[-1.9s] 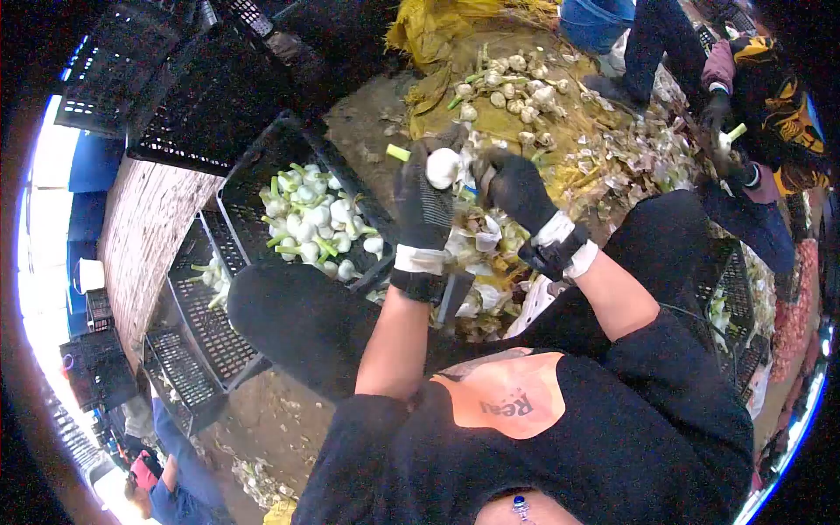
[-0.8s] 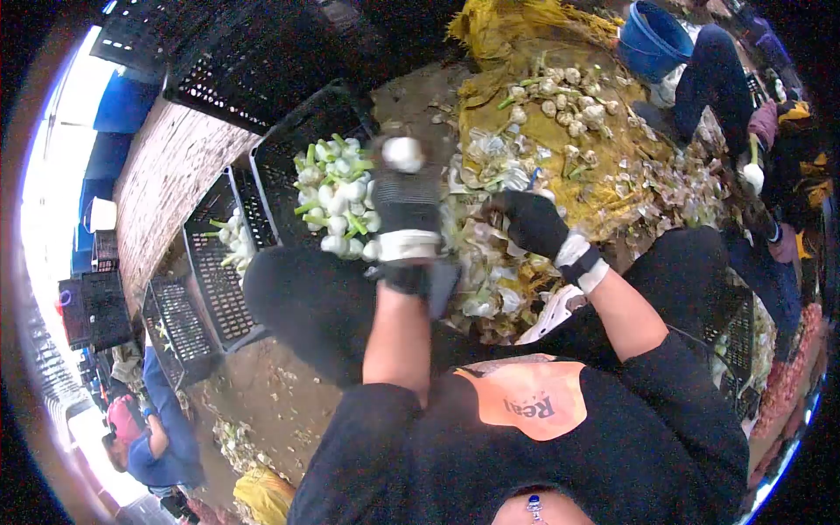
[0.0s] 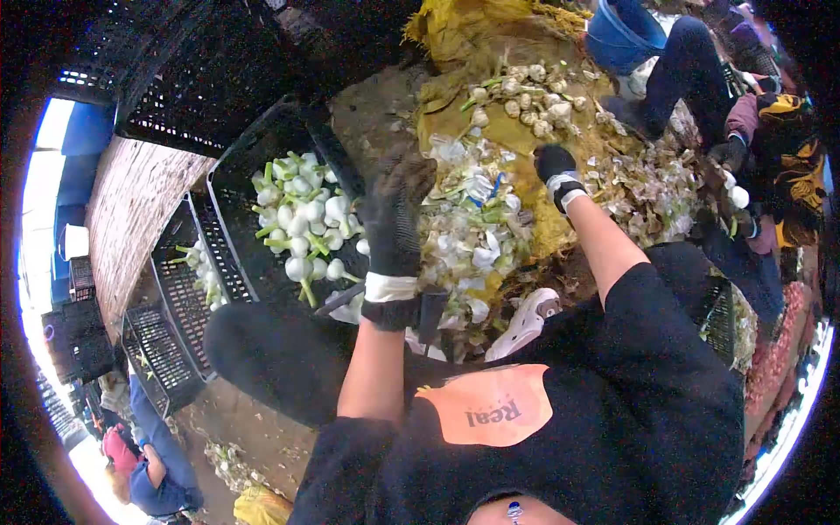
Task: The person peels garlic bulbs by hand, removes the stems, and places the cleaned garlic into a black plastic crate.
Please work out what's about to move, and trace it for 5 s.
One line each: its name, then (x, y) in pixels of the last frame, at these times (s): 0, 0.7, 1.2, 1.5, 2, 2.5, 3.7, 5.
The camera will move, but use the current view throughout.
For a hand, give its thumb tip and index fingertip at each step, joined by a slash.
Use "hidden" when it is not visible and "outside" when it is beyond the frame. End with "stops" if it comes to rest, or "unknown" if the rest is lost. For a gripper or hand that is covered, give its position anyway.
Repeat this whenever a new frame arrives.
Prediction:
garlic bulb with green stem: hidden (483, 183) (489, 184) (481, 186) (492, 195) (490, 197) (466, 179) hidden
left hand: (399, 173)/(399, 150) (487, 202)/(472, 164) (494, 195)/(470, 151) (466, 178)/(476, 152) (496, 213)/(466, 169) (480, 208)/(483, 178) (447, 183)/(444, 164) (284, 190)/(295, 148)
right hand: (528, 156)/(529, 148) (490, 182)/(482, 181) (502, 184)/(500, 191) (507, 193)/(502, 179) (526, 168)/(515, 151) (518, 201)/(510, 187) (483, 174)/(480, 174) (520, 180)/(531, 179)

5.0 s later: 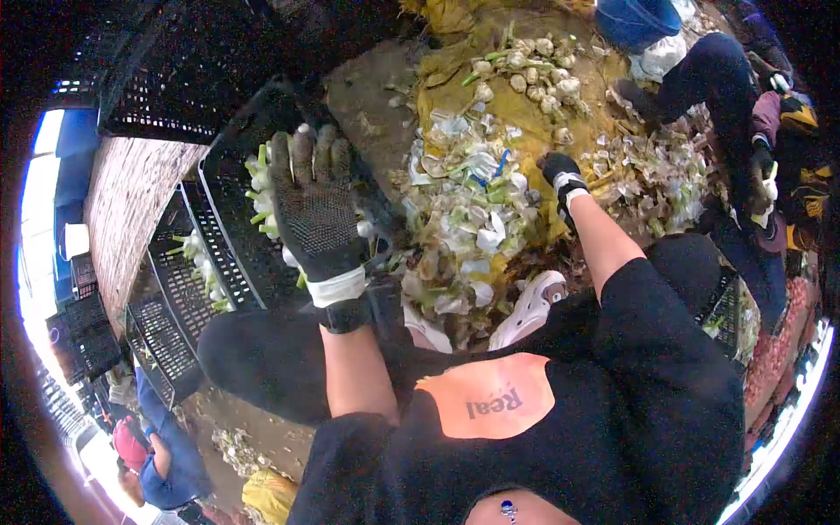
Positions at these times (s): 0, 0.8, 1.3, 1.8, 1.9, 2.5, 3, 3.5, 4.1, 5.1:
garlic bulb with green stem: hidden (503, 158) (485, 157) (482, 155) (481, 165) (473, 166) (480, 173) (451, 162) (484, 178) (430, 157)
left hand: (271, 179)/(281, 133) (506, 185)/(483, 137) (482, 163)/(482, 145) (511, 191)/(465, 129) (497, 188)/(474, 139) (453, 159)/(459, 145) (476, 196)/(480, 155) (435, 160)/(426, 141) (469, 173)/(470, 156) (413, 157)/(405, 139)
right hand: (526, 158)/(538, 158) (512, 157)/(507, 164) (512, 163)/(519, 145) (490, 185)/(480, 168) (475, 207)/(460, 193) (473, 191)/(493, 143) (487, 172)/(485, 148) (489, 171)/(490, 143) (505, 168)/(507, 165) (482, 181)/(482, 173)

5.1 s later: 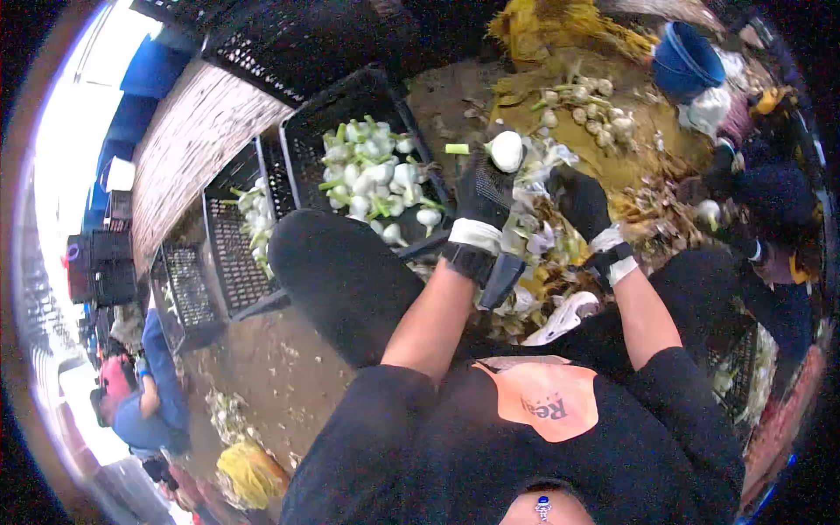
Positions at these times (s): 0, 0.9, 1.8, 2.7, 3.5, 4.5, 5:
garlic bulb with green stem: (549, 119) (548, 108) (552, 153) (545, 171) (564, 191) (567, 190) (551, 167)
left hand: (492, 146)/(486, 133) (419, 138)/(425, 121) (547, 171)/(528, 132) (539, 163)/(543, 145) (558, 206)/(546, 168) (550, 203)/(548, 164) (523, 156)/(529, 143)
right hand: (542, 185)/(543, 179) (541, 138)/(538, 129) (561, 155)/(549, 149) (552, 171)/(547, 161) (575, 170)/(579, 162) (570, 183)/(571, 171) (554, 203)/(550, 192)

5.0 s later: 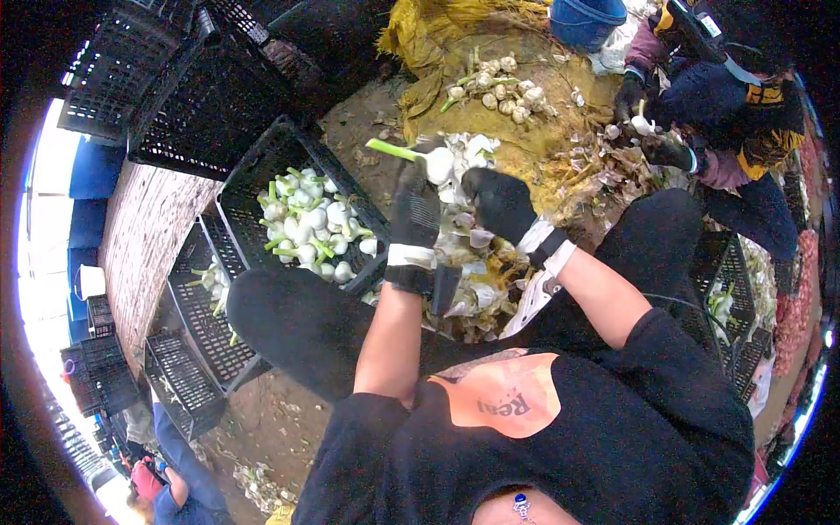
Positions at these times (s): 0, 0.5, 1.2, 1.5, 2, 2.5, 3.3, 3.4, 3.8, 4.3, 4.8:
garlic bulb with green stem: (438, 164) (434, 163) (181, 280) hidden hidden hidden hidden hidden hidden hidden hidden
garlic bulb with pale stem: hidden hidden hidden hidden (470, 112) (437, 142) (449, 139) (455, 142) (443, 147) (444, 154) (470, 163)
left hand: (420, 162)/(425, 146) (415, 163)/(412, 152) (224, 228)/(231, 193) (301, 168)/(311, 147) (428, 147)/(409, 127) (450, 162)/(423, 125) (459, 156)/(427, 107) (465, 159)/(431, 107) (437, 138)/(439, 118) (462, 164)/(440, 136) (469, 188)/(448, 140)
right hand: (471, 194)/(463, 185) (457, 177)/(447, 165) (463, 182)/(461, 178) (499, 125)/(508, 119) (479, 109)/(474, 108) (454, 142)/(447, 137) (464, 141)/(455, 136) (471, 142)/(462, 141) (471, 144)/(466, 135) (477, 148)/(466, 140) (483, 153)/(485, 136)

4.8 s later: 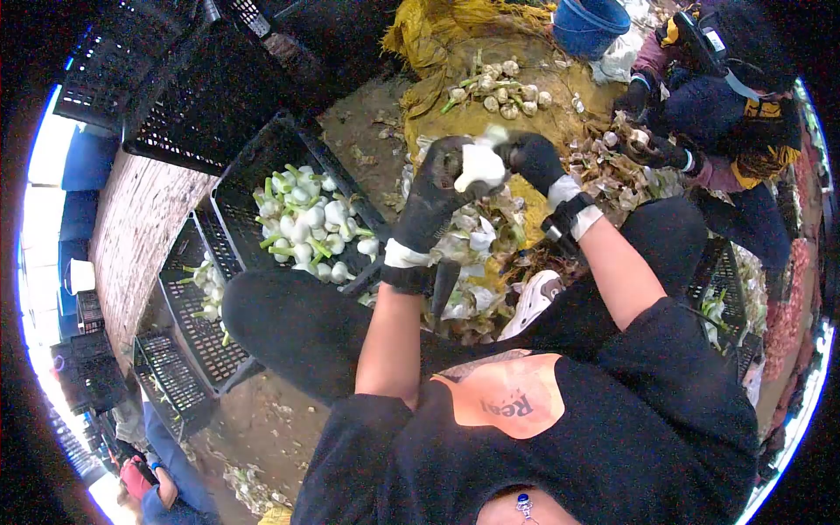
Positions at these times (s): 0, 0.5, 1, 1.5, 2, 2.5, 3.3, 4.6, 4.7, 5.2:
garlic bulb with pale stem: (480, 165) (461, 148) (420, 152) (425, 154) (391, 146) (203, 238) hidden hidden hidden hidden
garlic bulb with green stem: (509, 112) (509, 112) (509, 112) (509, 112) (509, 112) (509, 112) (448, 165) (460, 164) stops
left hand: (479, 191)/(461, 142) (448, 154)/(436, 131) (436, 150)/(426, 122) (429, 149)/(420, 124) (391, 149)/(374, 130) (237, 213)/(238, 184) (452, 165)/(426, 140) (467, 161)/(470, 152) (483, 174)/(464, 156) (473, 185)/(450, 153)
right hand: (488, 157)/(490, 140) (481, 140)/(484, 139) (471, 179)/(469, 166) (453, 174)/(456, 173) (451, 175)/(453, 168) (486, 132)/(491, 132) (449, 134)/(444, 137) (480, 169)/(475, 155) (486, 170)/(479, 153) (491, 165)/(482, 143)

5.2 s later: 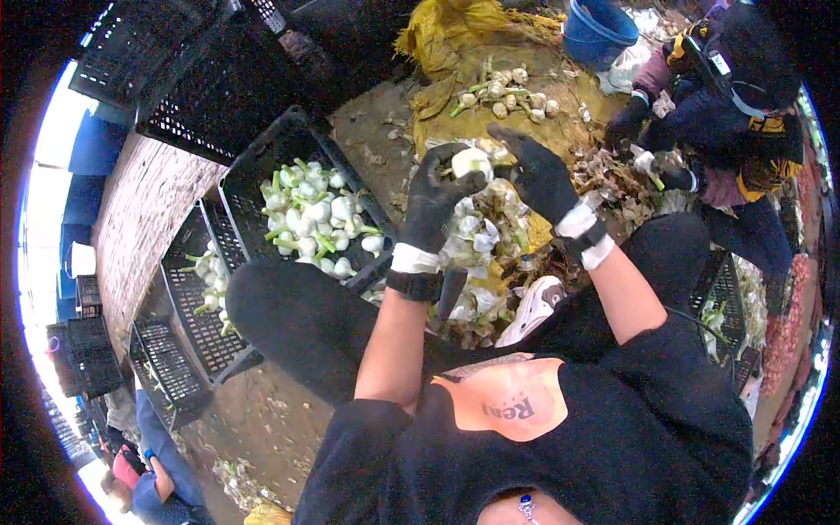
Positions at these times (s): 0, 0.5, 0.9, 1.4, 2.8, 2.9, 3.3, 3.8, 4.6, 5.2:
garlic bulb with green stem: (471, 165) (481, 164) (447, 162) (430, 161) hidden hidden hidden hidden hidden hidden
garlic bulb with thick green stem: hidden hidden hidden hidden (496, 104) (496, 104) (501, 103) (430, 141) (456, 143) (487, 157)
left hand: (480, 182)/(459, 151) (480, 175)/(464, 147) (442, 156)/(448, 136) (435, 160)/(428, 137) (301, 156)/(309, 131) (325, 151)/(328, 134) (385, 158)/(386, 144) (445, 151)/(420, 132) (432, 137)/(442, 121) (486, 174)/(466, 135)
right hand: (498, 166)/(490, 144) (498, 165)/(494, 151) (481, 215)/(471, 206) (468, 149)/(457, 154) (481, 111)/(489, 95) (487, 100)/(492, 81) (495, 112)/(491, 93) (461, 131)/(453, 109) (471, 140)/(464, 142) (496, 141)/(492, 127)

